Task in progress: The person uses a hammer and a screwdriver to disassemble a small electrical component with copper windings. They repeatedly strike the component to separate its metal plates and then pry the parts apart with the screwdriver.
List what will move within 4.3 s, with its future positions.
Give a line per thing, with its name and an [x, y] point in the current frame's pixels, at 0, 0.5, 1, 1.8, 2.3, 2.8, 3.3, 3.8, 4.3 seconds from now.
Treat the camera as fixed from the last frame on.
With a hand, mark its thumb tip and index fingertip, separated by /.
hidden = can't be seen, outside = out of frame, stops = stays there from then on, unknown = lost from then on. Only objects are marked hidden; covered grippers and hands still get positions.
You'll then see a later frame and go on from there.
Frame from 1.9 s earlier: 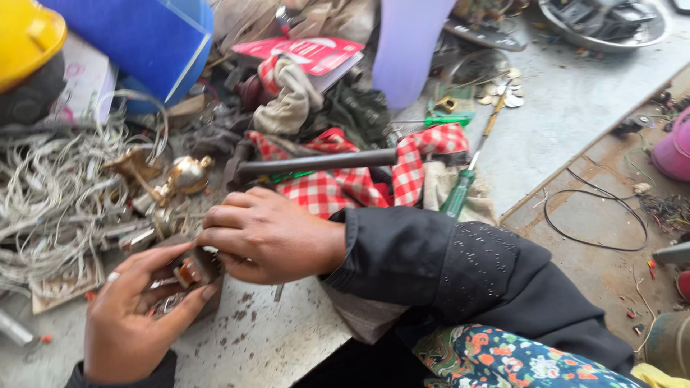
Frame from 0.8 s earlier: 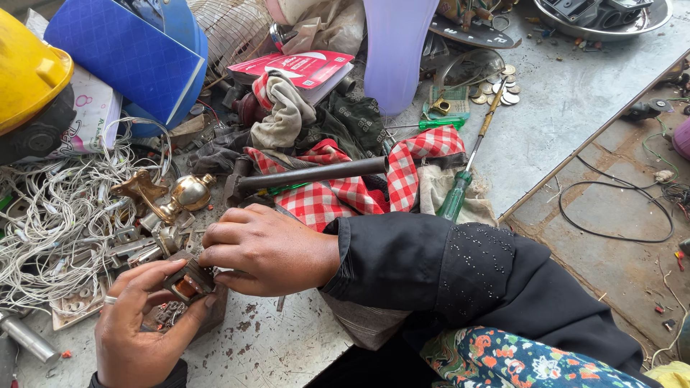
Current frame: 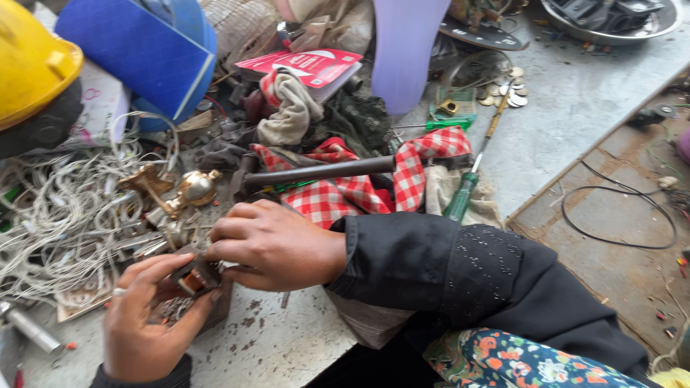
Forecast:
small transformer with copper windings: [196, 277] [213, 263] [232, 259] [240, 258] [236, 255] [239, 254] [239, 258] [229, 248] [237, 237]
claw hammer with dark handle: [313, 172] [343, 166] [345, 160] [272, 216] [311, 200] [274, 213] [274, 216] [289, 214] [292, 210]
left hand: [210, 296]/[188, 256] [224, 277]/[209, 244] [227, 273]/[224, 244] [241, 266]/[224, 236] [239, 269]/[215, 227] [246, 271]/[214, 224] [248, 278]/[228, 230] [244, 257]/[213, 233] [218, 247]/[219, 233]
right hand: [231, 281]/[206, 256] [282, 199]/[265, 179] [303, 180]/[289, 160] [271, 223]/[245, 187] [295, 217]/[256, 189] [277, 215]/[264, 207] [280, 219]/[267, 184] [284, 218]/[269, 182] [289, 213]/[267, 178]

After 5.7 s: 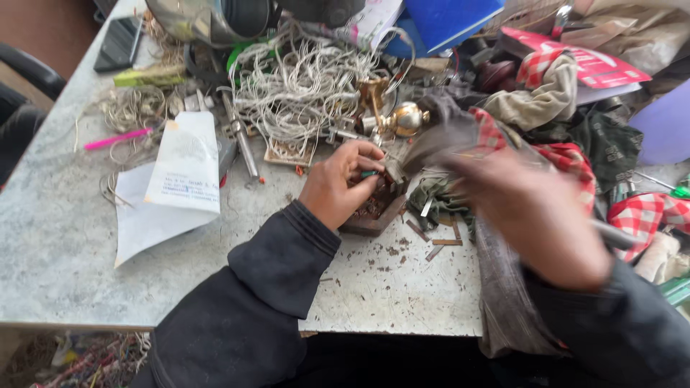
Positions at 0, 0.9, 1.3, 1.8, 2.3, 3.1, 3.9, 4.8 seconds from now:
small transformer with copper windings: [390, 176] [383, 169] [376, 164] [380, 176] [384, 192] [406, 201] [339, 140] [338, 127]
claw hammer with dark handle: [512, 183] [589, 157] [591, 180] [552, 174] stops
long screwdriver with green handle and yellow shaft: [676, 291] [676, 291] [676, 291] [676, 291] [676, 291] [676, 291] [676, 291] [658, 381]
left hand: [377, 177]/[381, 155] [383, 185]/[378, 149] [368, 173]/[371, 145] [374, 183]/[375, 157] [374, 209]/[380, 173] [398, 212]/[401, 174] [349, 147]/[339, 121] [318, 123]/[329, 113]
right hand: [461, 191]/[444, 158] [505, 140]/[500, 110] [479, 151]/[483, 147] [440, 179]/[453, 165] [386, 230]/[393, 165] [415, 236]/[403, 177] [652, 210]/[669, 196] [640, 260]/[669, 254]

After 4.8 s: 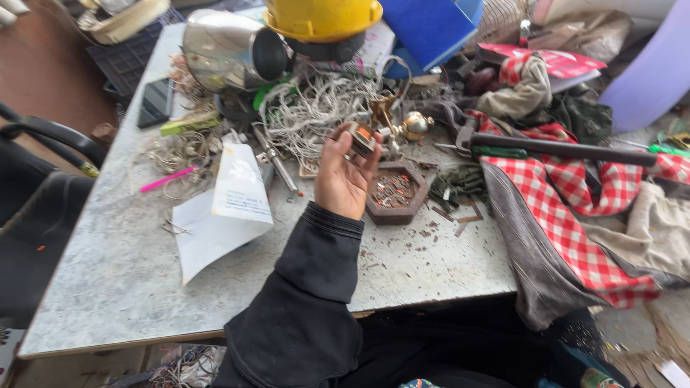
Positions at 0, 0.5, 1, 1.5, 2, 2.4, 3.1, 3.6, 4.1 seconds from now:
small transformer with copper windings: [361, 138] [352, 149] [335, 150] [304, 157] [311, 153] [310, 152] [313, 151] [322, 157] [321, 155]
long screwdriver with green handle and yellow shaft: [688, 272] [679, 313] [430, 149] [421, 183] [419, 181] [416, 179] [414, 168] [412, 171] [412, 173]
left hand: [344, 136]/[351, 128] [329, 137]/[349, 127] [306, 140]/[326, 136] [271, 154]/[293, 146] [276, 149]/[302, 146] [275, 148]/[300, 142] [279, 146]/[306, 142] [292, 149]/[313, 145] [291, 148]/[313, 143]
right hand: [646, 220]/[670, 210] [641, 236]/[652, 218] [472, 193]/[456, 148] [483, 225]/[453, 195] [486, 223]/[459, 193] [485, 222]/[459, 192] [486, 205]/[458, 186] [484, 214]/[447, 188] [473, 216]/[444, 188]

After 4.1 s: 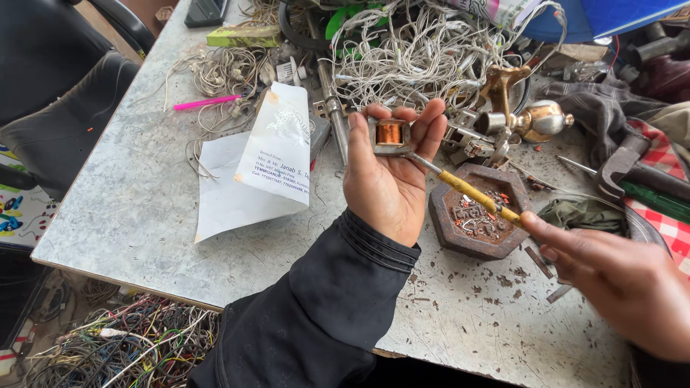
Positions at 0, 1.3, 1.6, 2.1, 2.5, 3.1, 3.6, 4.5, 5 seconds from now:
small transformer with copper windings: [389, 136] [369, 136] [386, 140] [391, 147] [379, 160] [426, 183] [458, 185] [519, 221] [547, 274]
long screwdriver with green handle and yellow shaft: [520, 220] [522, 220] [526, 214] [519, 214] [529, 230] [552, 231] [642, 170] outside outside
left hand: [353, 116]/[383, 118] [333, 99]/[378, 93] [355, 97]/[395, 106] [365, 98]/[401, 112] [349, 108]/[373, 132] [395, 126]/[426, 163] [452, 157]/[461, 153] [516, 227]/[530, 233] [527, 254]/[508, 226]
right hand: [554, 263]/[529, 216] [557, 268]/[532, 216] [562, 263]/[534, 215] [555, 257]/[525, 211] [532, 252]/[524, 215] [557, 243]/[558, 217] [617, 180]/[633, 157] [551, 247]/[559, 223] [560, 247]/[577, 233]

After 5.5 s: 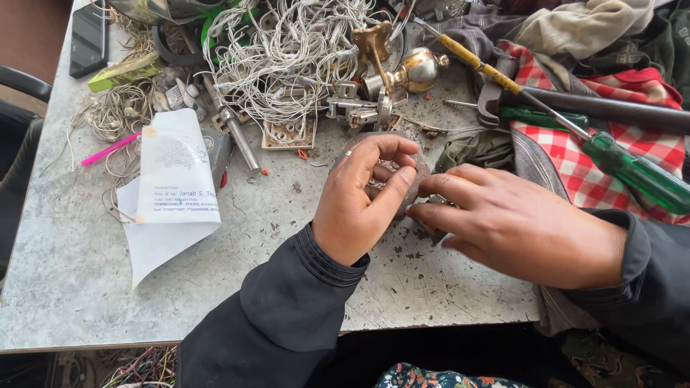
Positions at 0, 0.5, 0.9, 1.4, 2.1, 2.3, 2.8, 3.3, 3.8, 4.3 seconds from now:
small transformer with copper windings: [433, 219] [437, 225] [425, 176] [427, 181] [421, 172] [425, 178] [422, 177] [423, 177] [420, 173] [410, 174]
left hand: [408, 172]/[410, 149] [395, 175]/[422, 153] [406, 192]/[403, 128] [428, 215]/[423, 155] [426, 205]/[419, 149] [430, 213]/[421, 154] [429, 213]/[420, 149] [430, 217]/[420, 150] [423, 205]/[419, 145] [408, 188]/[415, 140]
right hand: [448, 248]/[420, 209] [467, 248]/[438, 202] [453, 220]/[453, 145] [449, 216]/[443, 154] [445, 197]/[440, 146] [444, 210]/[441, 144] [445, 202]/[437, 146] [450, 208]/[435, 145] [445, 196]/[435, 141] [434, 218]/[429, 173]

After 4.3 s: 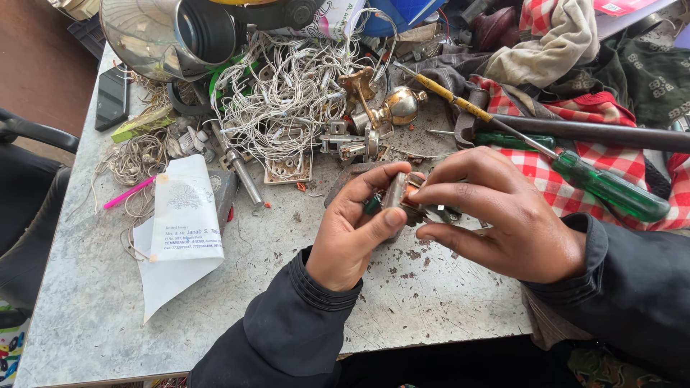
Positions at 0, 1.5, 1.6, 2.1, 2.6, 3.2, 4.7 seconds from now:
small transformer with copper windings: [400, 197] [405, 204] [404, 205] [404, 212] [401, 186] [402, 196] [409, 213]
left hand: [399, 211]/[404, 166] [380, 204]/[393, 157] [383, 205]/[394, 158] [384, 200]/[396, 162] [390, 205]/[369, 143] [402, 217]/[402, 160] [408, 232]/[408, 184]
right hand: [426, 237]/[416, 195] [435, 215]/[426, 187] [434, 216]/[424, 191] [433, 228]/[425, 215] [423, 229]/[430, 194] [434, 221]/[424, 199] [453, 226]/[433, 213]

